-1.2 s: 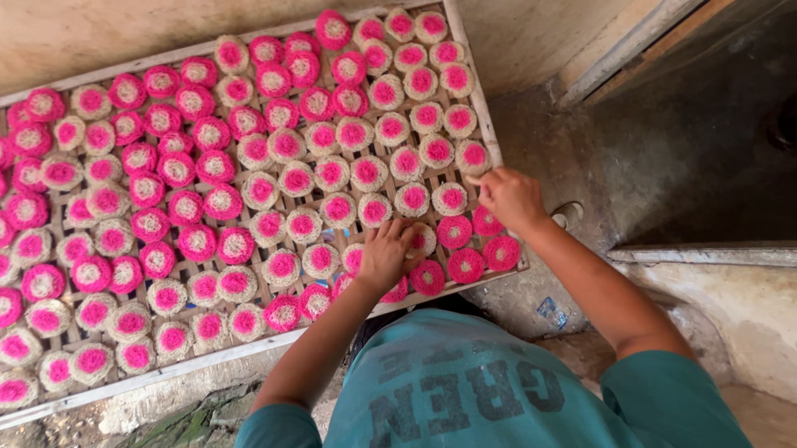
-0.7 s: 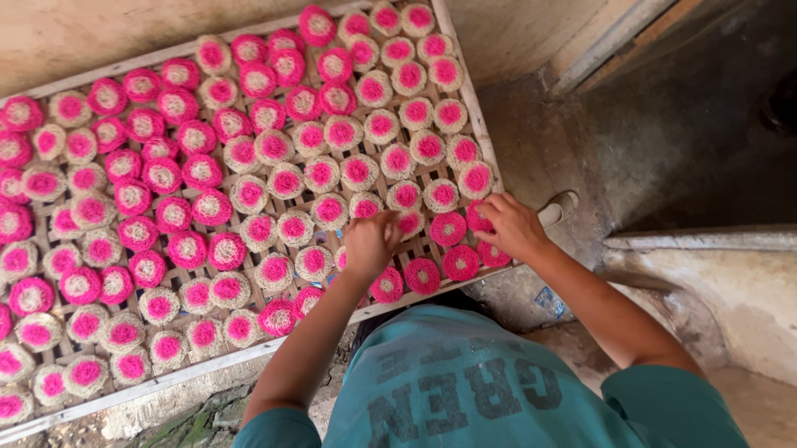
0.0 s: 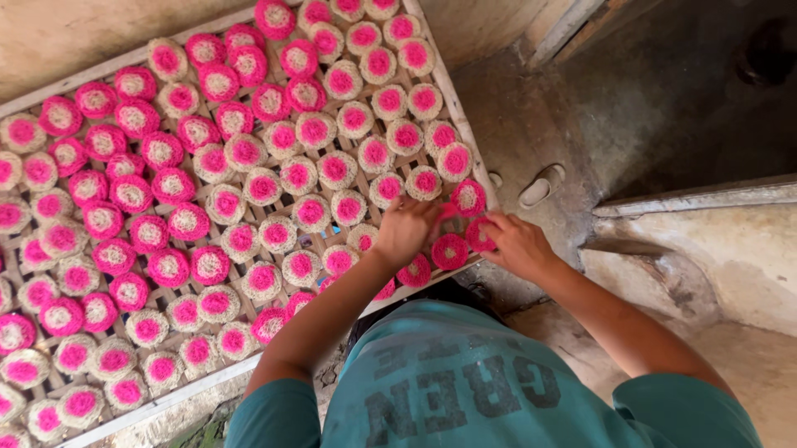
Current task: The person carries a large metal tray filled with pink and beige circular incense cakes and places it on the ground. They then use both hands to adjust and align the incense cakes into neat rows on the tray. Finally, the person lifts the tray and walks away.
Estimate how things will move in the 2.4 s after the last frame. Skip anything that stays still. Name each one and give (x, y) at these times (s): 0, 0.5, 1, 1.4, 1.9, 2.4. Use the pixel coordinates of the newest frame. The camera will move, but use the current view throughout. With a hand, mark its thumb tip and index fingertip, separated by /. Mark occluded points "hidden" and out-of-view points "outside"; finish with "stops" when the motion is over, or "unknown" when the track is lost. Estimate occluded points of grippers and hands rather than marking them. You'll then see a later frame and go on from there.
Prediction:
pink incense cake with beige center: (450, 251) (450, 251) (455, 234) (464, 233) (464, 233) hidden
pink incense cake with beige center: (382, 286) (382, 286) (387, 276) (387, 267) (385, 276) (390, 271)
beige incense cake with small pink center: (364, 239) (364, 239) (364, 239) (364, 239) (369, 245) (380, 245)
left hand: (440, 217)/(441, 205) (442, 203)/(444, 185) (393, 301)/(392, 266) (386, 283)/(386, 265) (381, 274)/(370, 256) (385, 278)/(363, 241)
right hand: (485, 250)/(483, 226) (494, 225)/(491, 207) (468, 231)/(462, 221) (438, 279)/(423, 258) (407, 243)/(395, 238) (395, 216)/(388, 211)

